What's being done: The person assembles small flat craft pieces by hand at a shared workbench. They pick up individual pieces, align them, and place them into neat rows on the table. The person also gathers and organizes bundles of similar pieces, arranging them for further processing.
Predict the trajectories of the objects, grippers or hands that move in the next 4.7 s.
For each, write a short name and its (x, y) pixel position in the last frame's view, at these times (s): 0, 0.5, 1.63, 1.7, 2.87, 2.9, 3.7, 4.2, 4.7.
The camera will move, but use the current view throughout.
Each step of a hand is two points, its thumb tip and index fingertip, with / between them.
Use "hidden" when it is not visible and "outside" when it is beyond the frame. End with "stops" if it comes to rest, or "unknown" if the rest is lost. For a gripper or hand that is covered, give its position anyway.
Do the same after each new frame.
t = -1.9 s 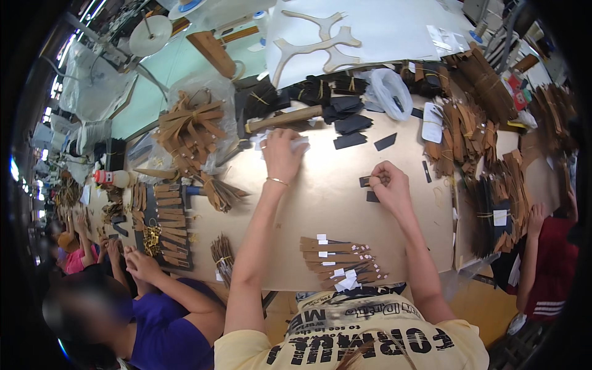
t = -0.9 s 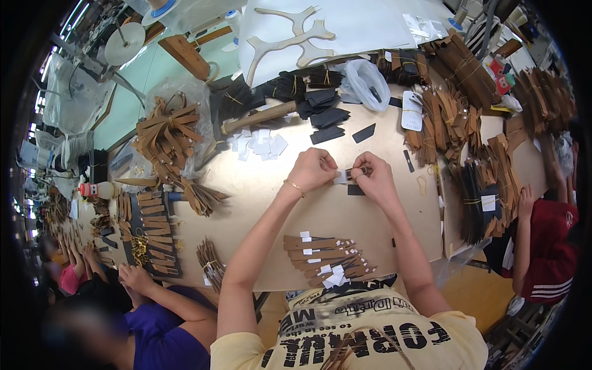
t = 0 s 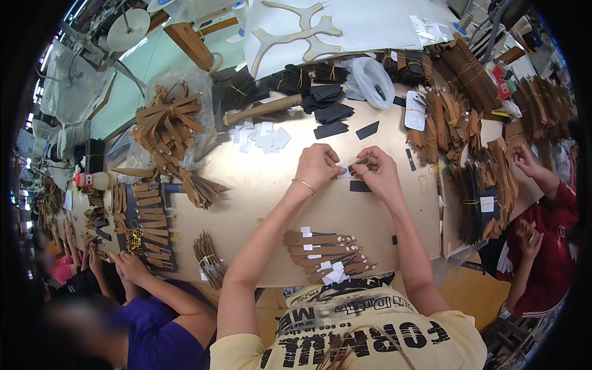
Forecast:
bundle of brown strips with white labels: (327, 255) (327, 255) (327, 255) (327, 255) (338, 259) (338, 258) (345, 259) stops
left hand: (343, 172)/(334, 163) (318, 165)/(326, 156) (310, 247)/(310, 227) (316, 244)/(316, 222) (316, 241)/(319, 227) (316, 241)/(319, 227) (329, 254)/(325, 231) (322, 249)/(325, 230) (322, 245)/(325, 226)
right hand: (356, 166)/(358, 160) (350, 187)/(344, 175) (339, 221)/(342, 216) (357, 217)/(357, 214) (345, 237)/(343, 231) (344, 235)/(343, 230) (359, 244)/(361, 233) (358, 240)/(358, 228) (345, 225)/(344, 213)

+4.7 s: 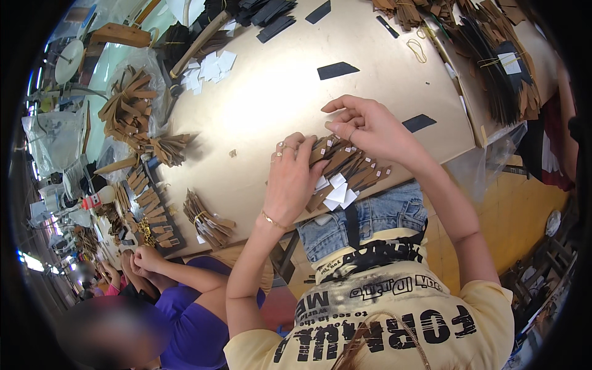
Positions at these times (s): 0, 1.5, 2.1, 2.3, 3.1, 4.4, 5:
bundle of brown strips with white labels: (340, 168) (335, 174) (305, 171) (327, 168) (297, 165) (281, 161) (341, 180)
left hand: (318, 163)/(311, 139) (341, 176)/(327, 156) (317, 173)/(306, 163) (346, 178)/(327, 159) (320, 161)/(306, 162) (305, 150)/(294, 149) (346, 194)/(329, 178)
right hand: (331, 125)/(328, 114) (340, 148)/(330, 134) (354, 144)/(349, 127) (346, 145)/(337, 131) (341, 179)/(343, 165) (318, 191)/(319, 146) (399, 151)/(397, 137)

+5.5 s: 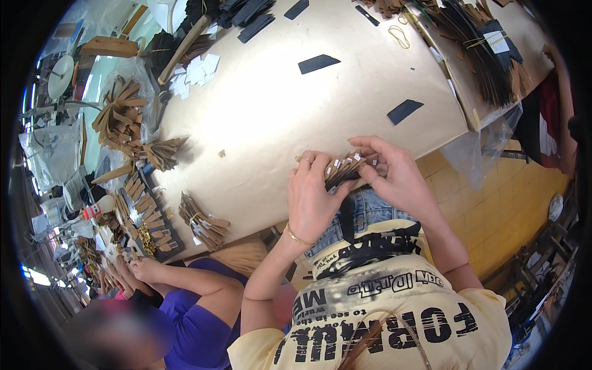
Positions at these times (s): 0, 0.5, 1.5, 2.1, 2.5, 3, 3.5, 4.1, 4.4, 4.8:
bundle of brown strips with white labels: (340, 171) (343, 171) (335, 171) (349, 147) (307, 130) (277, 117) (281, 114) (299, 117) (302, 119) (303, 125)
yellow rubber band: (399, 36) (399, 36) (399, 36) (399, 36) (399, 36) (399, 36) (399, 36) (401, 47) (370, 59) (326, 74)
left hand: (347, 183)/(335, 161) (351, 179)/(338, 158) (356, 176)/(292, 120) (314, 112)/(337, 100) (267, 119)/(350, 111) (239, 139)/(329, 105) (275, 126)/(315, 111) (328, 121)/(324, 112) (331, 123)/(326, 115) (327, 121)/(320, 115)
right hand: (362, 166)/(354, 143) (363, 155)/(348, 146) (317, 165)/(307, 137) (314, 124)/(317, 112) (263, 109)/(279, 103) (294, 130)/(247, 50) (310, 127)/(272, 58) (406, 58)/(413, 50) (365, 62)/(366, 52) (321, 73)/(314, 57)

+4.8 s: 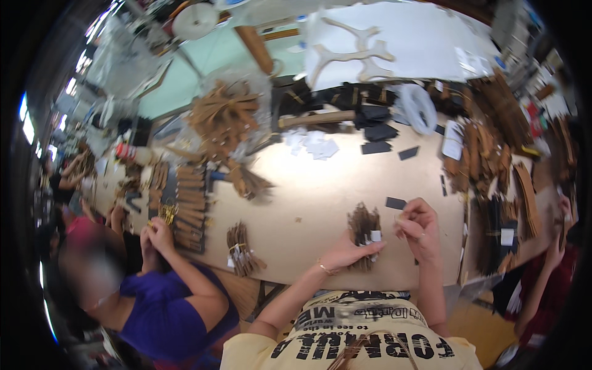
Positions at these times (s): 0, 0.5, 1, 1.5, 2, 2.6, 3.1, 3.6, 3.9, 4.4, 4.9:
bundle of brown strips with white labels: (364, 235) (371, 230) (389, 253) (363, 222) (387, 235) (373, 243) (378, 242) (309, 233) (245, 232) (263, 244) (263, 244)
yellow rubber band: (403, 222) (400, 221) (382, 227) (364, 231) (387, 236) (367, 246) hidden hidden hidden hidden hidden
left hand: (382, 244)/(376, 233) (388, 251)/(388, 224) (396, 258)/(396, 243) (382, 233)/(375, 213) (400, 257)/(400, 231) (378, 254)/(376, 230) (374, 249)/(371, 218) (318, 245)/(302, 227) (254, 243)/(231, 232) (342, 225)/(331, 200) (350, 226)/(335, 204)
right hand: (402, 221)/(403, 207) (404, 244)/(409, 186) (388, 245)/(380, 203) (430, 246)/(425, 245) (422, 242)/(405, 191) (366, 271)/(370, 226) (389, 246)/(391, 226) (397, 233)/(415, 193) unknown

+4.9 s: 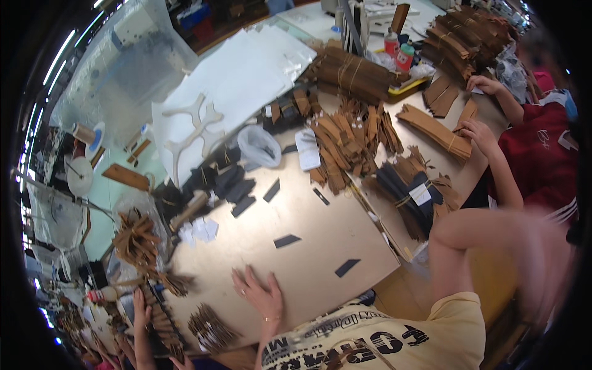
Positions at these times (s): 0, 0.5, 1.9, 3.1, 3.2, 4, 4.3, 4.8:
bundle of tan strips: hidden (382, 127) (262, 261) (244, 275) (243, 276) (237, 283) (241, 283) (241, 280)
black trapezoid piece: (287, 240) (287, 240) (287, 240) (287, 240) (287, 240) (292, 235) (299, 223) (299, 213)
left hand: (271, 275)/(247, 265) (274, 274)/(256, 265) (272, 264)/(266, 242) (237, 275)/(243, 253) (237, 275)/(243, 254) (232, 280)/(235, 263) (234, 282)/(239, 265) (241, 278)/(242, 261)
right hand: (506, 149)/(524, 134) (389, 136)/(399, 123) (279, 264)/(271, 255) (272, 281)/(266, 268) (269, 284)/(263, 270) (295, 235)/(299, 227) (305, 226)/(301, 216) (265, 289)/(267, 277)

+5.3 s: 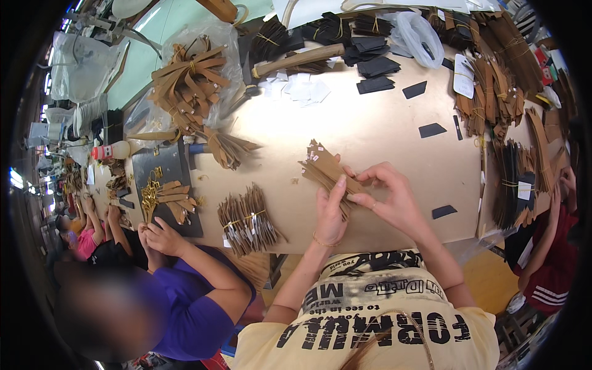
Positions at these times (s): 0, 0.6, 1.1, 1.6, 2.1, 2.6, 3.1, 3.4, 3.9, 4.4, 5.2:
bundle of tan strips: (330, 177) (368, 180) (341, 188) (320, 180) (318, 185) (321, 188) (326, 184) (339, 178) (334, 160) (325, 171) (325, 171)
single tan strip: hidden hidden hidden hidden hidden (353, 174) (343, 192) stops
left hand: (343, 179)/(337, 157) (372, 206)/(346, 162) (344, 189)/(356, 181) (331, 178)/(333, 165) (330, 181)/(333, 173) (340, 185)/(338, 179) (351, 188)/(345, 185) (346, 188)/(338, 179) (331, 176)/(320, 150) (237, 162)/(198, 84) (229, 80)/(219, 50)
right hand: (357, 196)/(362, 179) (359, 177)/(356, 164) (341, 174)/(348, 161) (349, 199)/(358, 187) (348, 198)/(355, 188) (357, 200)/(363, 194) (372, 191)/(372, 172) (385, 176)/(388, 158) (468, 149)/(471, 120) unknown

